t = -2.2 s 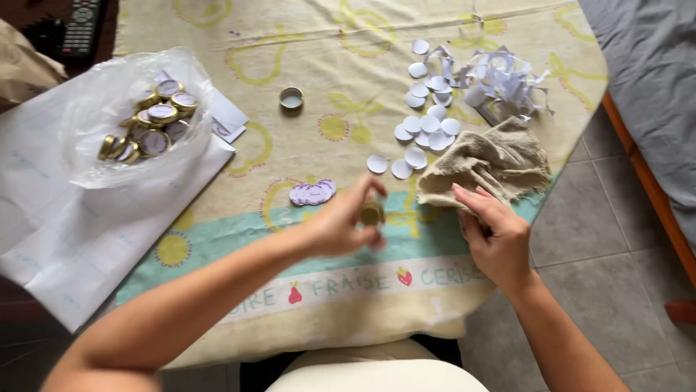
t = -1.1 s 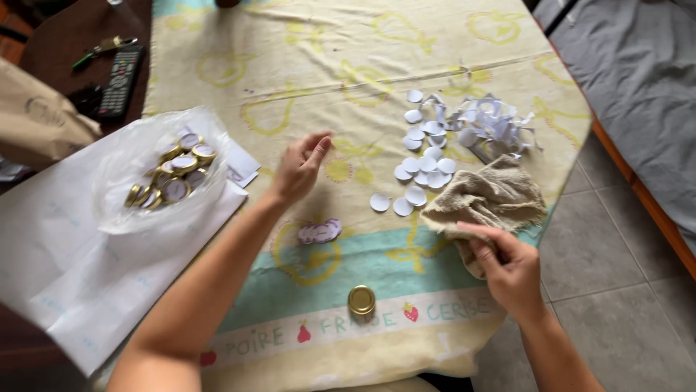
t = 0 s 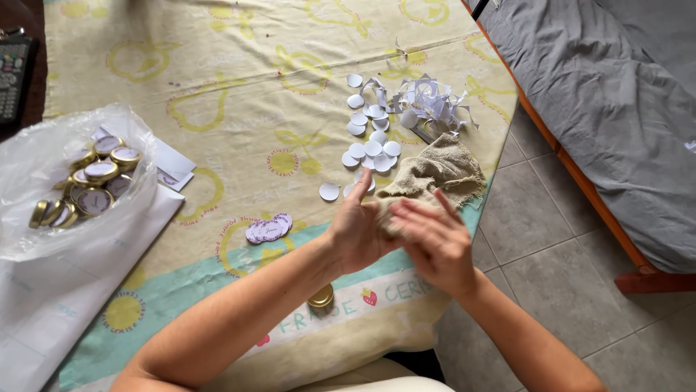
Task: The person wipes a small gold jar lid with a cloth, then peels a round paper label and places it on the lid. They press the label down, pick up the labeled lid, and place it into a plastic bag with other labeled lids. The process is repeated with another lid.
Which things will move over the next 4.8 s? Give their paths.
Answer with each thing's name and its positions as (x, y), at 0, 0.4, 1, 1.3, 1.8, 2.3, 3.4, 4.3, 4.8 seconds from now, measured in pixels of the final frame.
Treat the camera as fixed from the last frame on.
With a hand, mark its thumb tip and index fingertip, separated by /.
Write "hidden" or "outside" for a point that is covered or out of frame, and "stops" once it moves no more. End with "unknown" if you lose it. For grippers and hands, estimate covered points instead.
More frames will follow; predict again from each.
gold jar lid: hidden (403, 215) (394, 216) (393, 217) (391, 216) (293, 255) (251, 283) stops
beige wiping cloth: (433, 182) (436, 180) (435, 182) (433, 181) (435, 183) (432, 197) (398, 195) stops
round purple-and-white paper label: hidden hidden hidden hidden hidden hidden (264, 232) (248, 231) (247, 249)
left hand: (367, 171)/(416, 205) (393, 204)/(412, 222) (387, 205)/(404, 211) (387, 208)/(402, 213) (396, 235)/(394, 202) (307, 274)/(303, 243) (259, 240)/(259, 226) (244, 255)/(238, 226) (239, 268)/(240, 237)
right hand: (395, 237)/(389, 222) (412, 195)/(411, 198) (409, 229)/(388, 207) (399, 237)/(394, 217) (420, 235)/(416, 217) (461, 174)/(458, 168) (272, 240)/(266, 220) (269, 224)/(270, 210) (254, 245)/(251, 243)

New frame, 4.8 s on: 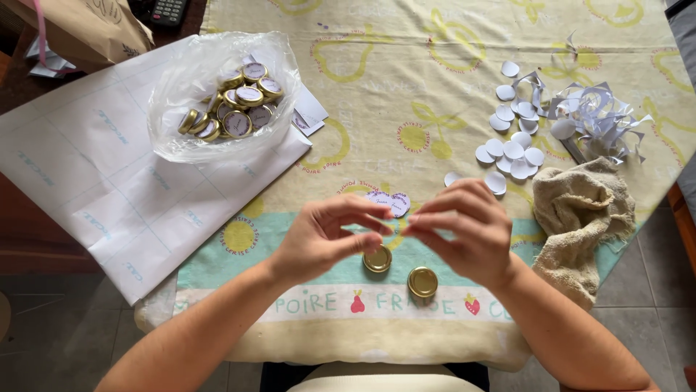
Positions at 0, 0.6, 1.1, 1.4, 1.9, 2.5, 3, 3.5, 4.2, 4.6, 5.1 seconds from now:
round purple-and-white paper label: (397, 224) (394, 249) (395, 250) (394, 250) (394, 251) (359, 203) (364, 205) (373, 214) (394, 248) (394, 256) (395, 257)
left hand: (382, 241)/(388, 209) (395, 268)/(399, 236) (396, 268)/(400, 238) (395, 268)/(399, 238) (396, 270)/(400, 238) (360, 216)/(362, 186) (364, 216)/(367, 191) (373, 228)/(380, 200) (393, 263)/(401, 235) (394, 272)/(399, 241) (395, 274)/(400, 242)
right hand: (406, 223)/(409, 221) (405, 248)/(404, 254) (406, 250)/(405, 257) (406, 249)/(405, 256) (405, 251)/(404, 256) (434, 208)/(438, 215) (434, 211)/(436, 218) (435, 210)/(438, 217) (415, 240)/(414, 246) (408, 258)/(405, 261) (408, 260)/(406, 262)

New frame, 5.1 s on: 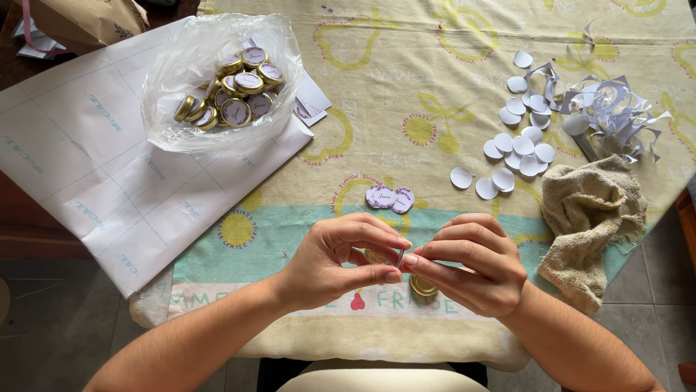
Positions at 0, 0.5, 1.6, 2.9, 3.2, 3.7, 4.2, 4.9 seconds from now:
round purple-and-white paper label: (400, 258) (400, 258) (401, 259) (477, 171) (491, 176) (505, 163) (496, 157) (498, 167)
left hand: (400, 275)/(406, 242) (400, 276)/(406, 243) (400, 277)/(406, 244) (463, 198)/(470, 157) (470, 214)/(481, 166) (482, 207)/(509, 156) (467, 189)/(495, 151) (469, 200)/(495, 163)
right hand: (414, 262)/(412, 264) (414, 263)/(411, 265) (413, 263)/(410, 265) (482, 165)/(503, 156) (512, 183)/(518, 163) (498, 190)/(506, 171) (483, 187)/(499, 166) (493, 200)/(497, 181)

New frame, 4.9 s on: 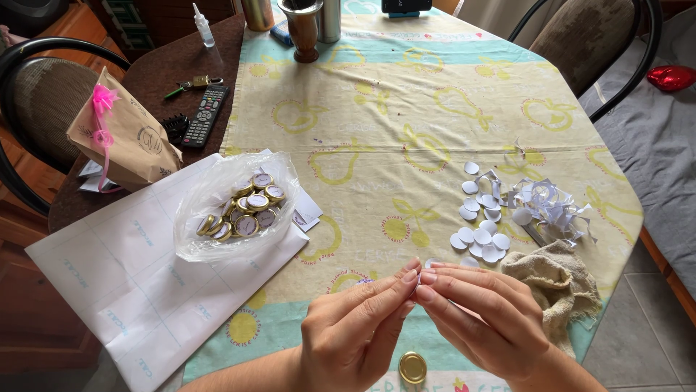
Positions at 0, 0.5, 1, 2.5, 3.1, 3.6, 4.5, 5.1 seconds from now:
round purple-and-white paper label: (419, 280) (418, 280) (418, 281) (399, 276) (405, 391) (379, 333) (369, 343) (369, 343)
left hand: (403, 303)/(412, 280) (403, 303)/(411, 277) (404, 305)/(413, 281) (382, 260)/(379, 263) outside (350, 356)/(349, 351) (363, 352)/(358, 348) (362, 350)/(361, 349)
right hand: (423, 301)/(420, 288) (424, 302)/(420, 288) (423, 304)/(421, 291) (422, 299)/(425, 290) (418, 366)/(415, 367) (388, 329)/(394, 334) (379, 336)/(383, 339) (381, 337)/(382, 339)

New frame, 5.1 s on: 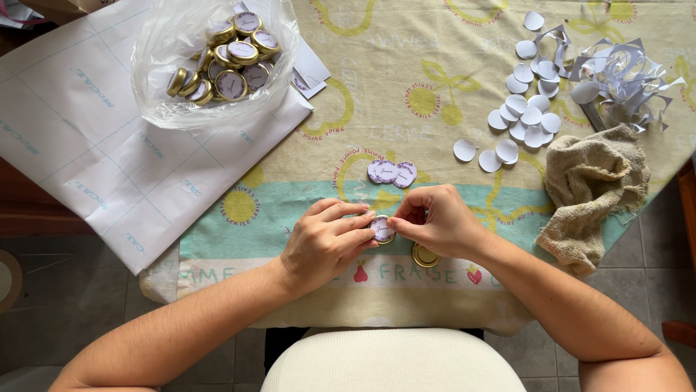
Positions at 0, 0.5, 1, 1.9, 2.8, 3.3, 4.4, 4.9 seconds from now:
left hand: (376, 236)/(374, 235) (376, 236)/(371, 237) (375, 236)/(372, 236) (381, 241)/(378, 192) stops
right hand: (395, 223)/(396, 225) (403, 213)/(405, 225) (407, 230)/(399, 225) (402, 238)/(392, 231) (396, 242)/(384, 234) (400, 246)/(384, 235) (408, 236)/(388, 234) (423, 256)/(394, 240)

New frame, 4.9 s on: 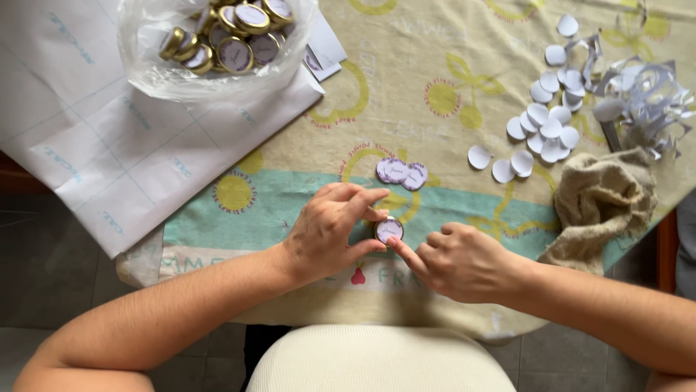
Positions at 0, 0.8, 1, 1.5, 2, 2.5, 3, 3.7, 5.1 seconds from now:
right hand: (425, 265)/(397, 245) (417, 252)/(401, 235) (404, 260)/(390, 241) (402, 253)/(391, 238) (396, 261)/(386, 245) (399, 258)/(382, 240) (403, 265)/(385, 247) (398, 263)/(381, 243) (402, 269)/(383, 247)

